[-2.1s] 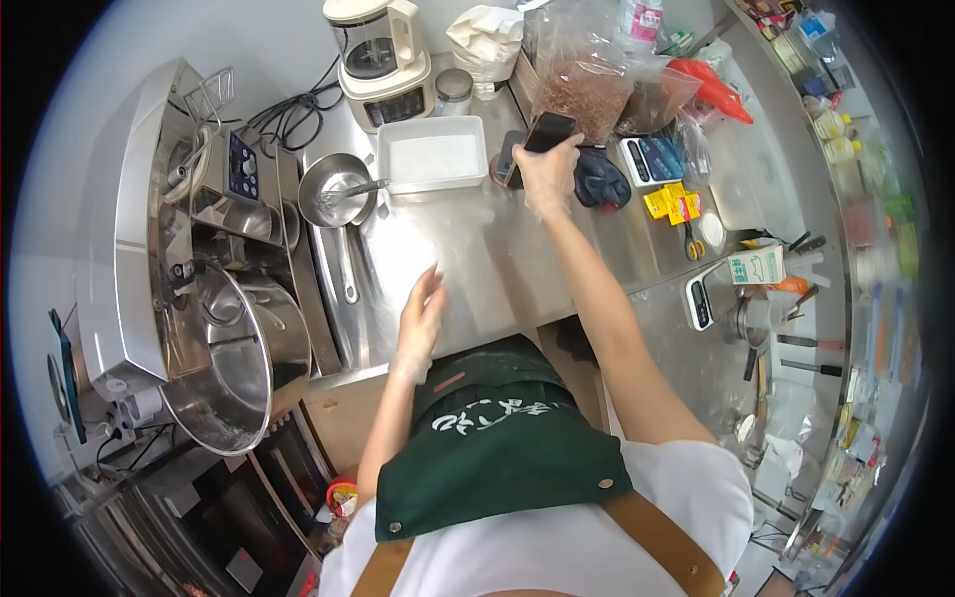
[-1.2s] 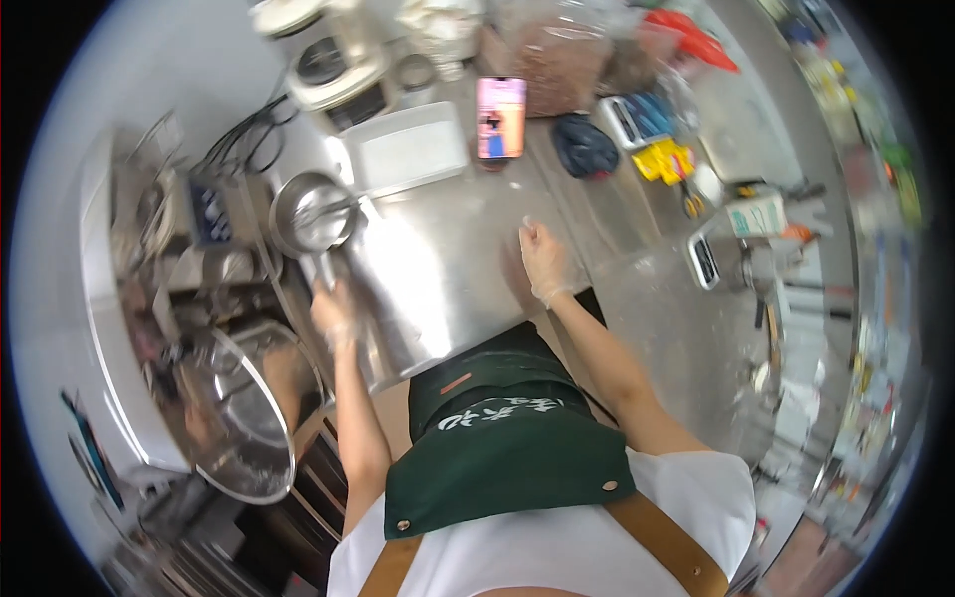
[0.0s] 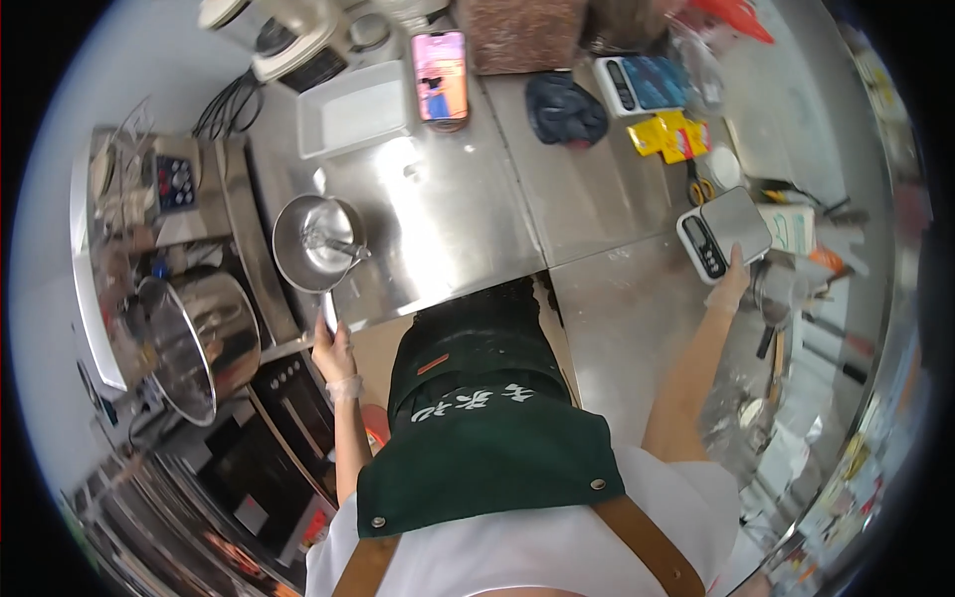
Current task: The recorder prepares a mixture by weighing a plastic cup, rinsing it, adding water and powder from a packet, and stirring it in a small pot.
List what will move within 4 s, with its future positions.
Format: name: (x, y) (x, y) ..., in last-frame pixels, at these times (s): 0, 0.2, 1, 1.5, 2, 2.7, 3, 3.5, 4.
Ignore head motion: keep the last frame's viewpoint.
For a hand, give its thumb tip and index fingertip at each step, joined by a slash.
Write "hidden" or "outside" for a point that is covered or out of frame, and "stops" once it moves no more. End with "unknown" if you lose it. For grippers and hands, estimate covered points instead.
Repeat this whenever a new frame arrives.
small steel saucepan: (318, 243) (315, 245) (398, 215) stops
metal whisk: (334, 243) (330, 247) (409, 228) stops
white digital scale with steel top: (724, 234) (606, 219) (423, 260) stops
left hand: (341, 323)/(326, 308) (343, 328)/(327, 314) (378, 294)/(369, 267) (329, 341)/(312, 327) (347, 371)/(335, 363) (363, 372)/(359, 368) (378, 389)/(380, 388) (379, 380)/(381, 378) (381, 382)/(382, 380)
right hand: (740, 245)/(736, 242) (630, 232)/(638, 225) (478, 282)/(483, 256) (453, 290)/(446, 261) (461, 275)/(452, 256) (471, 277)/(464, 250) stops

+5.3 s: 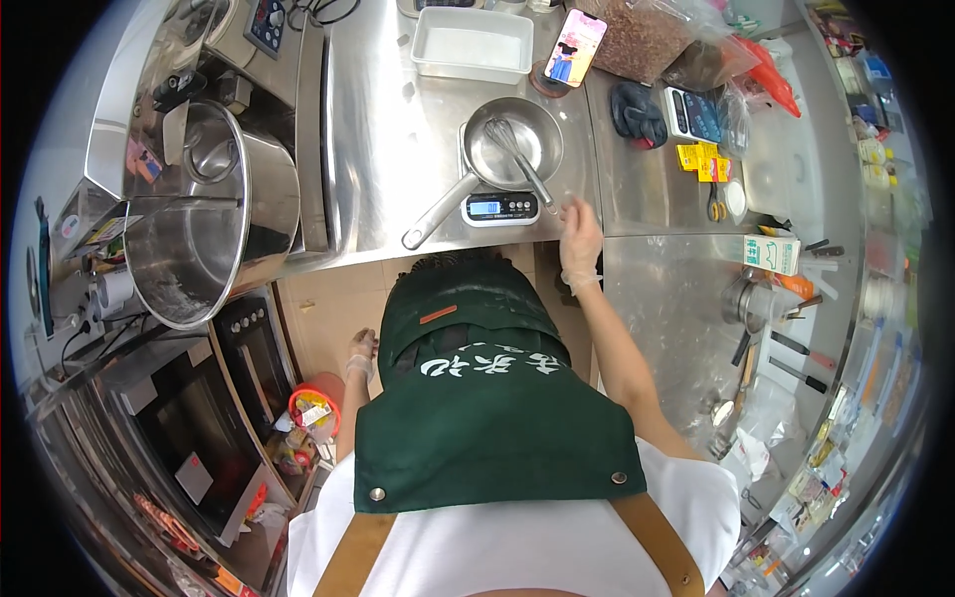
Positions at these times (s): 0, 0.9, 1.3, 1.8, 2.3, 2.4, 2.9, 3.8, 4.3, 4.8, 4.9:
shallow steel bowl: (749, 303) (749, 303) (749, 303) (741, 302) (729, 307) (726, 298) (617, 193) (637, 200) stops
clear plastic cup: (758, 301) (758, 301) (758, 301) (758, 301) (746, 305) (744, 297) (628, 190) (630, 177) (640, 177) (605, 177) (598, 175)
left hand: (373, 330)/(372, 329) (377, 229)/(383, 225) (424, 186)/(424, 174) (469, 184)/(457, 168) (524, 167)/(516, 151) (530, 169)/(524, 156) (498, 202)/(493, 187) (464, 249)/(464, 237) (640, 234)/(588, 183) (622, 212)/(595, 187) (617, 207)/(597, 186)
right hand: (565, 211)/(567, 197) (611, 263)/(614, 259) (725, 279)/(729, 280) (746, 332)/(739, 335) (721, 334)/(717, 335) (721, 330)/(716, 331) (637, 231)/(633, 239) (651, 177)/(652, 168) (669, 162)/(662, 152) (624, 146)/(609, 133) (615, 139)/(600, 129)

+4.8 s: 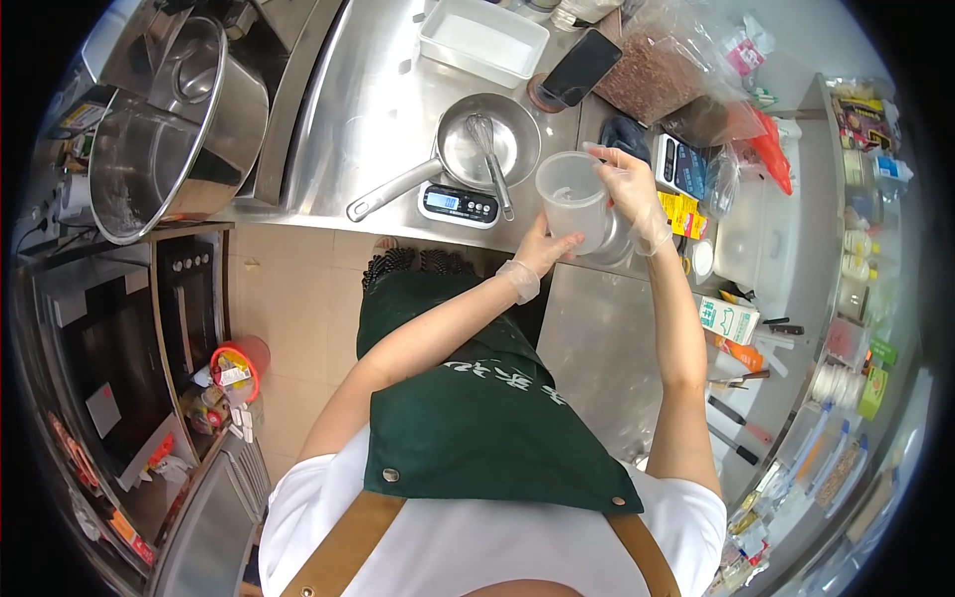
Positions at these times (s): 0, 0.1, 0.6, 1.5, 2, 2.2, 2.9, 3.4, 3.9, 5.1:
clear plastic cup: (575, 199) (567, 194) (564, 195) (570, 191) (561, 180) (561, 179) (589, 418) (349, 534) (276, 552) outside
left hand: (583, 237)/(562, 208) (579, 231)/(564, 207) (573, 219)/(574, 212) (576, 210)/(593, 214) (565, 188)/(600, 204) (562, 189)/(599, 204) (511, 404)/(564, 358) (461, 513)/(462, 515) (390, 470)/(392, 461) (393, 565)/(391, 562)
right hand: (602, 170)/(591, 155) (594, 162)/(583, 148) (569, 142)/(568, 141) (566, 130)/(569, 134) (535, 118)/(546, 120) (544, 117)/(552, 119) (555, 444)/(561, 430) (326, 514)/(337, 512) (259, 538)/(265, 535) outside

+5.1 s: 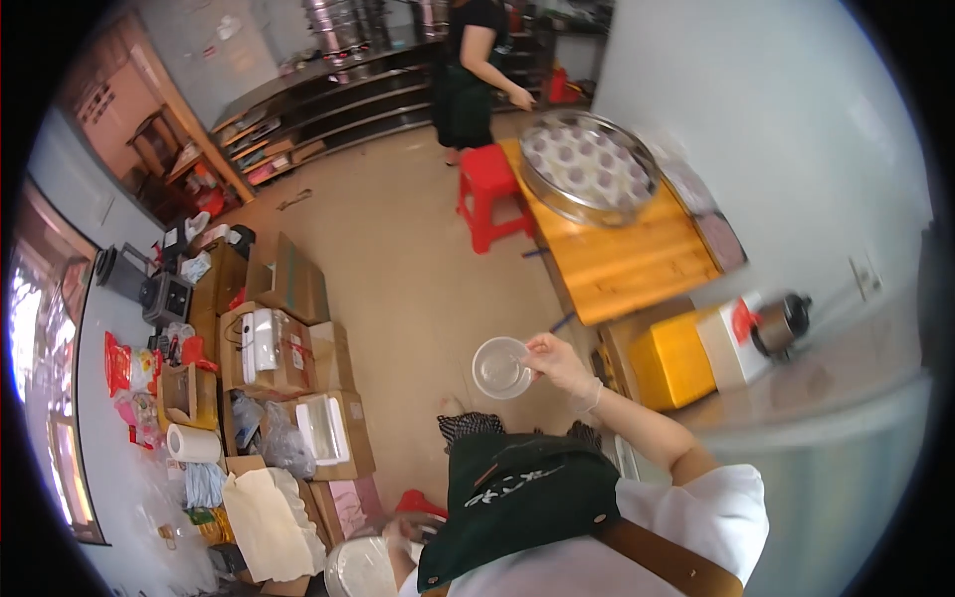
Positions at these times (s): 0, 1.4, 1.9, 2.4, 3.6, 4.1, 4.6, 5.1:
clear plastic cup: (503, 369) (414, 114) (469, 95) (544, 69) (644, 42) (648, 29) (626, 34) (624, 32)
left hand: (394, 504)/(399, 502) (325, 162)/(324, 166) (445, 88)/(448, 92) (503, 77)/(503, 81) (640, 39)/(638, 42) (644, 28)/(642, 29) (625, 33)/(622, 35) (624, 32)/(622, 33)
right hand: (524, 361)/(525, 352) (428, 108)/(430, 112) (479, 95)/(481, 97) (551, 71)/(553, 72) (650, 43)/(652, 45) (652, 29)/(653, 29) (631, 20)/(632, 23) (624, 23)/(626, 28)

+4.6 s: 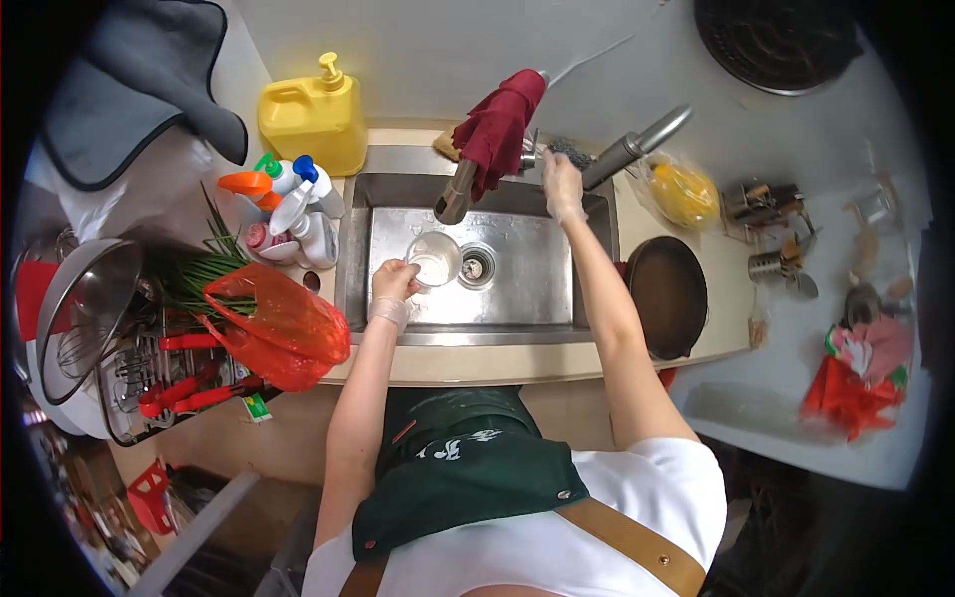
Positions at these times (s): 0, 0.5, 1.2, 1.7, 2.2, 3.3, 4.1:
clear plastic cup: (433, 260) (441, 237) stops
left hand: (418, 268)/(409, 266) (430, 250)/(420, 251) (433, 253)/(425, 252) (413, 236)/(420, 251) stops
right hand: (547, 154)/(550, 164) (543, 131)/(547, 144) (482, 212)/(475, 224) stops

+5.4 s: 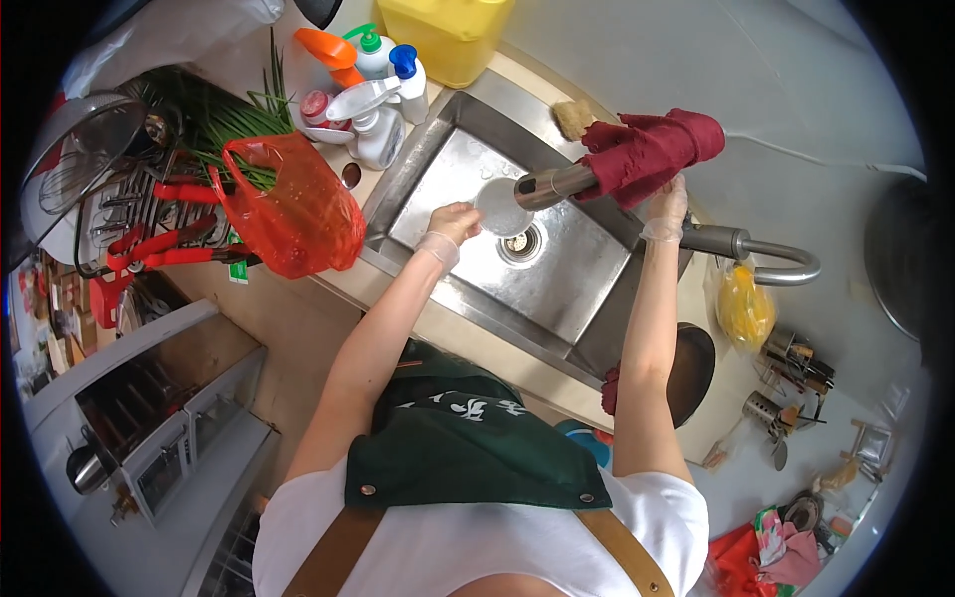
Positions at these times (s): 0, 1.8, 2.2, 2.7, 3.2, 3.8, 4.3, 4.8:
clear plastic cup: (504, 207) (507, 207) (502, 235) (288, 323) (146, 332) (74, 281) (53, 247) (41, 237)
left hand: (482, 215)/(478, 210) (486, 213)/(481, 209) (470, 236)/(472, 235) (274, 336)/(275, 336) (145, 344)/(149, 344) (74, 298)/(76, 298) (49, 263)/(52, 261) unknown
right hand: (680, 174)/(668, 167) (681, 162)/(666, 155) (575, 244)/(569, 238) (317, 314)/(317, 298) (145, 318)/(145, 311) (70, 264)/(74, 262) (54, 233)/(55, 233) (40, 229)/(41, 229)

